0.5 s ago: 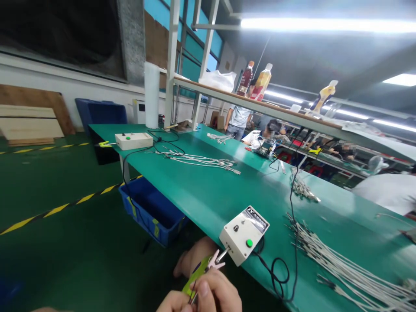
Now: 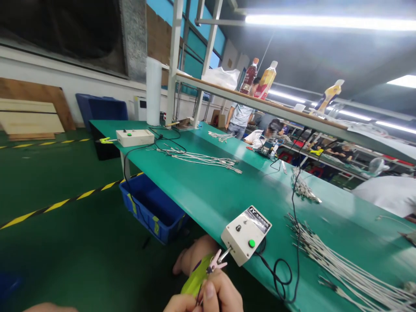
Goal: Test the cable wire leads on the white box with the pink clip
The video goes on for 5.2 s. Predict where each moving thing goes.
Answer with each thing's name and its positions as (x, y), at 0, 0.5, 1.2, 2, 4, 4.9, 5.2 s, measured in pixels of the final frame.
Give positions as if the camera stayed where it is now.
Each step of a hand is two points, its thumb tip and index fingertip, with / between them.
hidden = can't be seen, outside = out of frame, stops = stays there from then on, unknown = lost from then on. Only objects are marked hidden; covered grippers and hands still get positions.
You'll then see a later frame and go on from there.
white USB cable with bare wire leads: hidden (189, 288) outside outside outside outside outside
pink clip: (216, 263) (216, 263) (216, 263) (216, 259) (213, 255) stops

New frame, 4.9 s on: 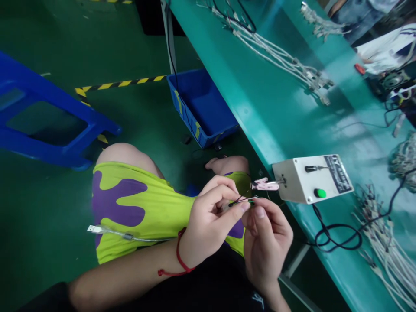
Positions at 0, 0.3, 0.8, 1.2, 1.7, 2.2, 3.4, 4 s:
white USB cable with bare wire leads: (156, 240) (154, 247) (152, 248) (154, 241) (160, 227) (164, 221) (154, 220) (152, 222)
left hand: (248, 203)/(240, 209) (254, 214)/(245, 217) (253, 220)/(251, 219) (250, 210)/(247, 209) (243, 187)/(241, 187) (242, 182)/(243, 180) (246, 184)/(243, 184) (246, 185)/(244, 186)
right hand: (256, 210)/(257, 202) (257, 212)/(257, 210) (263, 217)/(265, 214) (260, 210)/(261, 212) (273, 187)/(258, 187) (274, 182)/(264, 177) (272, 183)/(264, 175) (273, 187)/(258, 179)

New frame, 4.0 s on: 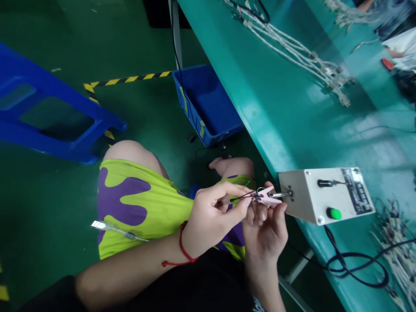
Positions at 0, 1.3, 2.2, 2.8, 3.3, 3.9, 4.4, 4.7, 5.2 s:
white USB cable with bare wire leads: (144, 240) (138, 260) (147, 263) (152, 252) (153, 250) (152, 245) (154, 235) stops
left hand: (250, 200)/(248, 201) (249, 217)/(244, 216) (255, 235)/(255, 233) (249, 221)/(250, 218) (250, 219)/(247, 219) (242, 200)/(242, 198) (246, 199)/(244, 195) stops
right hand: (281, 203)/(264, 191) (268, 230)/(271, 219) (262, 234)/(270, 227) (256, 222)/(260, 220) (254, 219)/(259, 217) (276, 202)/(266, 187) stops

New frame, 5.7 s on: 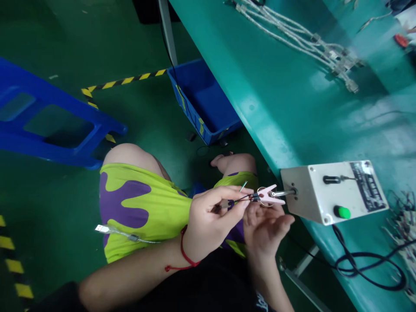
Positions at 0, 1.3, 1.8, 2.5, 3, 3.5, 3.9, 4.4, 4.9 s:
white USB cable with bare wire leads: (151, 242) (142, 259) (143, 269) (139, 269) (148, 252) (151, 247) (150, 249) (146, 252) (143, 254)
left hand: (246, 203)/(247, 202) (243, 212)/(242, 212) (256, 237)/(263, 238) (244, 216)/(243, 216) (242, 197)/(242, 192) (246, 199)/(246, 196) (245, 199)/(245, 198) (246, 201)/(247, 199) (246, 200)/(246, 202)
right hand: (284, 217)/(259, 197) (287, 230)/(299, 223) (256, 222)/(256, 222) (263, 217)/(258, 213) (280, 199)/(267, 187) (277, 197)/(273, 186) (279, 199)/(272, 185) (270, 209)/(260, 191) (303, 211)/(357, 214)

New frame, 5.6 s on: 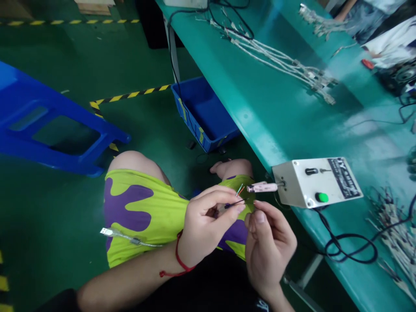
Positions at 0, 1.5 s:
right hand: (255, 214)/(257, 205) outside

